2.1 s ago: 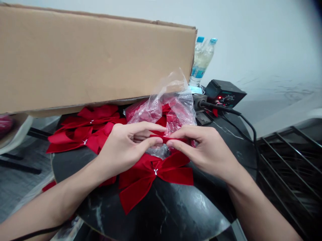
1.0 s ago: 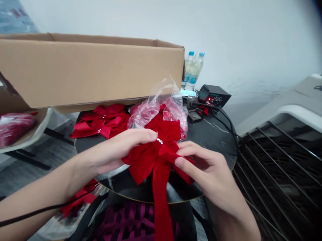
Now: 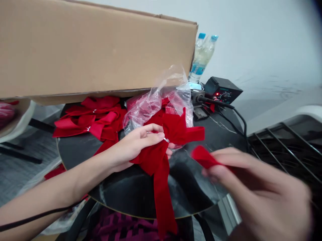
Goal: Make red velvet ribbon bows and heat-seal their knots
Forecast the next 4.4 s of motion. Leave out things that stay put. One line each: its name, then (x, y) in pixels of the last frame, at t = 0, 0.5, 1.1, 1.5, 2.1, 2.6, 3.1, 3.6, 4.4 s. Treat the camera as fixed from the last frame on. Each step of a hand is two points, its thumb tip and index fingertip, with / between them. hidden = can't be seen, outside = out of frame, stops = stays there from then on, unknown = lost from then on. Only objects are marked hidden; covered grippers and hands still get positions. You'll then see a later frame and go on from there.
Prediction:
red velvet bow: (164, 143) (162, 151) (167, 150) (168, 152) (169, 153) (169, 151) (170, 152) stops
short red velvet strip: (205, 158) (169, 146) stops
left hand: (167, 134)/(164, 136) (168, 147)/(165, 145) (169, 147)/(163, 140) (168, 148)/(163, 141) (167, 150)/(166, 141) (166, 147)/(166, 140) (165, 150)/(164, 140) (166, 150)/(162, 144) (167, 149)/(165, 141)
right hand: (208, 158)/(210, 159) (168, 148)/(167, 155) (172, 151)/(172, 152) (172, 152)/(174, 149) (173, 152)/(175, 150) (172, 150)/(174, 151) (173, 153)/(175, 153) (173, 153)/(176, 156) (172, 154)/(176, 160)

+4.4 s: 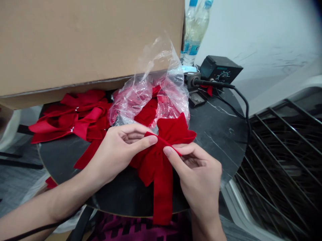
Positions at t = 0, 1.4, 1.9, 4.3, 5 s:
red velvet bow: (163, 149) (159, 160) (167, 149) (153, 157) (153, 168)
short red velvet strip: (162, 142) (160, 161) (166, 149) (160, 158) (157, 163)
left hand: (160, 143)/(157, 135) (154, 170)/(155, 145) (160, 163)/(159, 143) (161, 158)/(150, 152) (159, 165)/(155, 140)
right hand: (166, 148)/(171, 154) (164, 162)/(177, 166) (169, 152)/(176, 156) (184, 168)/(163, 167) (165, 166)/(159, 163)

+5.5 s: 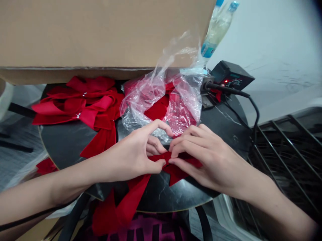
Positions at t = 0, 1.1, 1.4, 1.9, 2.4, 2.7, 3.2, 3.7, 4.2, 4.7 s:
red velvet bow: (164, 164) (164, 150) (166, 150) (169, 146) (169, 146) (164, 136) (165, 134) (155, 119) (167, 136) (170, 139)
short red velvet strip: (166, 158) (165, 147) (168, 147) (170, 142) (169, 143) (164, 133) (165, 130) (155, 117) (167, 135) (170, 138)
left hand: (171, 166)/(171, 139) (173, 153)/(167, 130) (174, 150)/(167, 128) (177, 147)/(166, 130) (178, 147)/(164, 128) (169, 137)/(158, 121) (166, 132)/(155, 115) (158, 119)/(146, 106) (166, 141)/(163, 129) (171, 138)/(175, 134)
right hand: (174, 157)/(174, 158) (190, 154)/(188, 147) (185, 158)/(179, 153) (198, 152)/(202, 145) (188, 155)/(182, 143) (210, 136)/(212, 130) (163, 151)/(162, 155) (177, 226)/(181, 232) (169, 139)/(169, 146) (172, 137)/(171, 148)

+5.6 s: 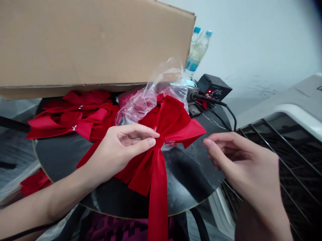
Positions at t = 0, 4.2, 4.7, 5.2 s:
red velvet bow: (159, 141) (154, 147) (154, 147) (155, 142)
black soldering iron: (208, 99) hidden (197, 176) (260, 111)

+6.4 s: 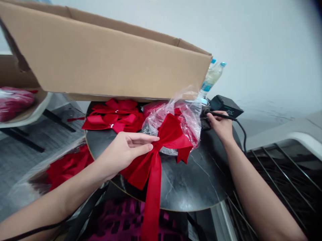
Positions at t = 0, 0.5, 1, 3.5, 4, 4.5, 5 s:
red velvet bow: (158, 145) (21, 145) (61, 174) hidden hidden hidden hidden
short red velvet strip: (157, 144) (20, 142) hidden hidden hidden hidden hidden
red velvet bow: (112, 125) (112, 125) (112, 125) hidden (167, 155) (161, 148) (161, 148)
short red velvet strip: hidden hidden hidden hidden (167, 131) (174, 124) (171, 122)
left hand: (157, 146)/(159, 139) (25, 151)/(18, 138) (53, 164)/(50, 166) unknown
right hand: (207, 114)/(210, 114) (209, 143)/(211, 149) (207, 140)/(208, 146) (156, 111)/(159, 121) (172, 125)/(167, 126) (186, 126)/(184, 123) (180, 128)/(177, 125)

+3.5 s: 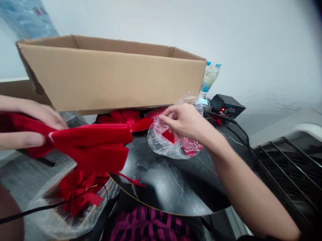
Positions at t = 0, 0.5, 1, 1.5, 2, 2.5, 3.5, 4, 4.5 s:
red velvet bow: hidden (174, 160) (169, 153) (169, 153) (169, 153) (169, 153) (169, 154) (171, 157) (185, 160)
short red velvet strip: hidden (172, 135) (178, 130) (175, 128) (176, 128) (179, 128) (187, 143) (190, 172) (219, 163)
right hand: (159, 119)/(163, 128) (176, 130)/(172, 131) (190, 130)/(187, 128) (184, 132)/(181, 130) (183, 134)/(185, 129) (181, 131)/(180, 122) (191, 150)/(190, 153) (194, 178)/(196, 182) (224, 169)/(229, 173)

